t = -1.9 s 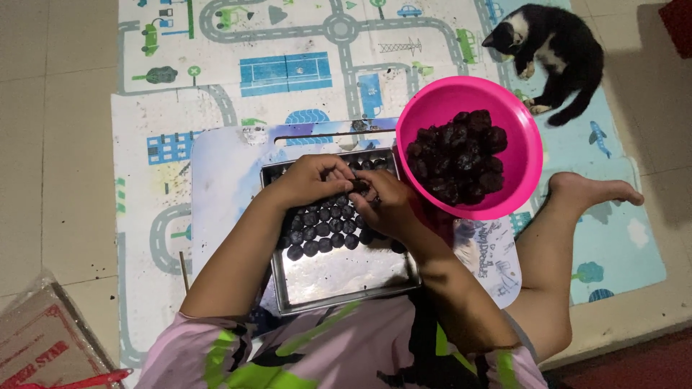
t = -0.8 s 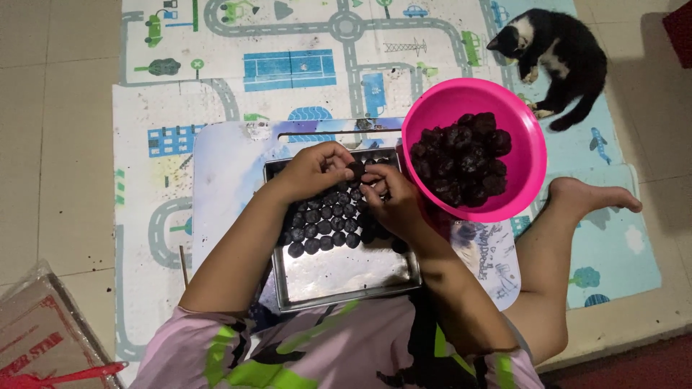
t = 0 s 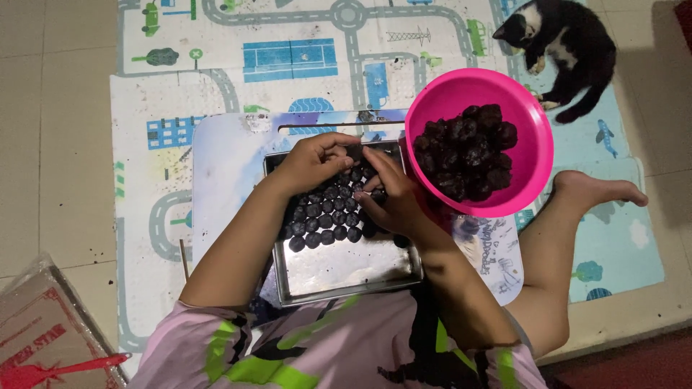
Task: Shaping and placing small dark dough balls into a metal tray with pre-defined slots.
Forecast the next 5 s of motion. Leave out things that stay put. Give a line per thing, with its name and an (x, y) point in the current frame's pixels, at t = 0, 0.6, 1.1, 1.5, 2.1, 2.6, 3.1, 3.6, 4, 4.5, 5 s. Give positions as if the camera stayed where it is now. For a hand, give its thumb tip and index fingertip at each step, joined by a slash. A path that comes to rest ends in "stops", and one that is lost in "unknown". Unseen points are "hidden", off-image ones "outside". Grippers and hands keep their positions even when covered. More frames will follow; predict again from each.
small dark dough ball: (355, 153) (360, 162) (359, 166) (363, 164) (360, 163) (362, 172) (360, 179) (360, 174) stops
left hand: (348, 162)/(355, 141) (346, 159)/(357, 150) (350, 164)/(358, 156) (353, 168)/(355, 161) (349, 167)/(355, 156) (354, 178)/(356, 168) (352, 184)/(355, 177) (358, 188)/(363, 165) (355, 184)/(357, 170) (351, 180)/(357, 161) (352, 178)/(355, 166)
right hand: (355, 194)/(364, 150) (358, 191)/(368, 151) (353, 194)/(356, 159) (363, 188)/(373, 149) (367, 187)/(368, 157) (370, 180)/(368, 164) (365, 184)/(362, 174) (368, 182)/(365, 178) stops

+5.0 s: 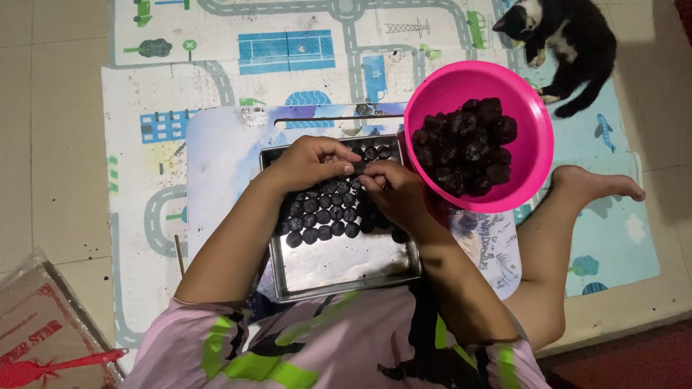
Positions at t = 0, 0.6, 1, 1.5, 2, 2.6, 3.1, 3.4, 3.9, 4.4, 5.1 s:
small dark dough ball: (360, 166) (360, 168) (361, 167) (359, 166) (359, 165) (358, 169) (359, 178) (364, 178) (394, 214) (382, 229) (385, 230)
right hand: (362, 178)/(364, 172) (362, 177)/(365, 170) (362, 176)/(364, 169) (369, 171)/(368, 162) (368, 173)/(368, 155) (362, 177)/(359, 164) (360, 180)/(357, 171) (360, 185)/(357, 169) (385, 220)/(384, 201) (370, 260)/(377, 237) (374, 263)/(381, 233)

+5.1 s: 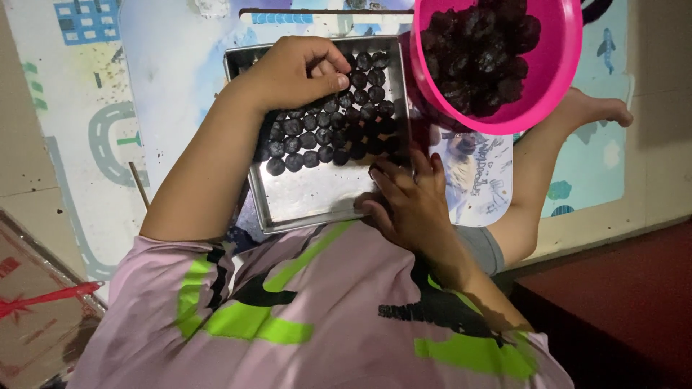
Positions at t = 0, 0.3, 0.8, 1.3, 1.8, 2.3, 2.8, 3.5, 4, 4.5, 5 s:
right hand: (363, 202)/(373, 169) (362, 204)/(377, 172) (355, 207)/(362, 158) (368, 196)/(371, 172) (371, 192)/(376, 166) (381, 198)/(378, 177) (375, 194)/(379, 176) (357, 203)/(368, 171) (357, 205)/(372, 169) (366, 197)/(371, 168) (442, 198)/(443, 187)

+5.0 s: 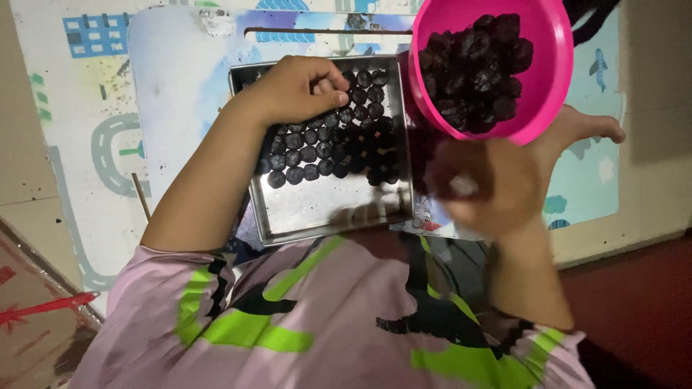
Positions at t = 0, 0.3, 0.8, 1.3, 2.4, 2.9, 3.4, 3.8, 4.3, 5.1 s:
small dark dough ball: hidden hidden (445, 45) (368, 104) (339, 85) (345, 90) (343, 86) (338, 88) (347, 96) (346, 97)
left hand: (339, 102)/(340, 93) (338, 101)/(340, 94) (338, 104)/(339, 97) (337, 97)/(337, 92) (327, 70)/(332, 89) (336, 89)/(333, 93) (336, 74)/(331, 101) (326, 83)/(330, 99) (337, 93)/(332, 109) (339, 93)/(335, 105)
right hand: (436, 204)/(437, 195) (462, 69)/(469, 33) (435, 46)/(445, 31) (363, 126)/(367, 86) (329, 93)/(334, 71) (338, 98)/(348, 81) (337, 92)/(339, 70) (345, 88)/(340, 79) (334, 96)/(337, 74) (339, 96)/(340, 78)

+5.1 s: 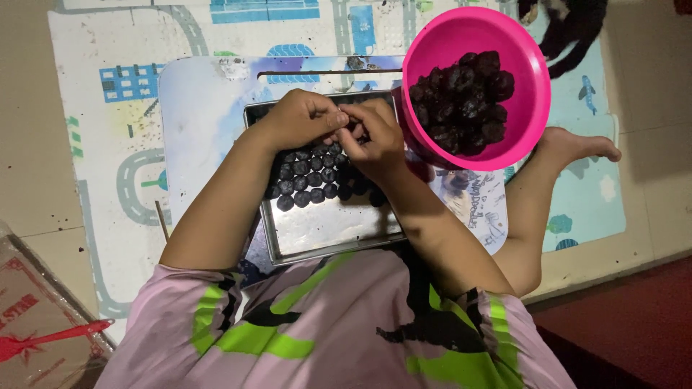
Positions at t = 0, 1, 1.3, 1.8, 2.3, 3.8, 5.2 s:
right hand: (341, 121)/(342, 106) (339, 124)/(340, 105) (336, 123)/(334, 110) (338, 123)/(342, 104) (334, 125)/(336, 109) (338, 123)/(335, 109) (329, 135)/(330, 107)

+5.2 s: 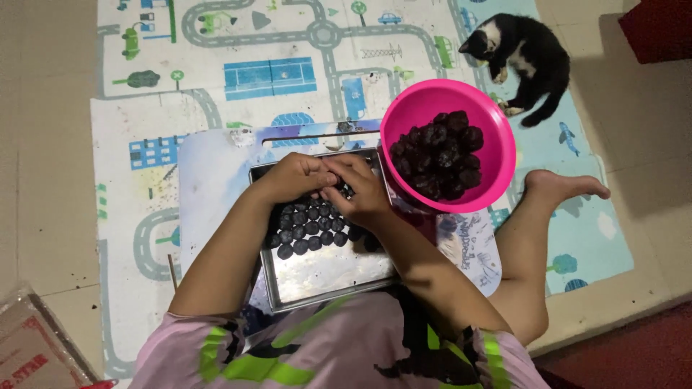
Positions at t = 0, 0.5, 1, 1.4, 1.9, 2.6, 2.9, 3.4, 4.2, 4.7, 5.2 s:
right hand: (325, 187)/(323, 163) (330, 186)/(327, 164) (329, 188)/(330, 174) (330, 184)/(327, 170) (332, 183)/(330, 171) (331, 182)/(328, 163) (331, 185)/(331, 174) (329, 186)/(328, 177) (329, 184)/(326, 174) (331, 185)/(328, 172) (334, 182)/(334, 169)

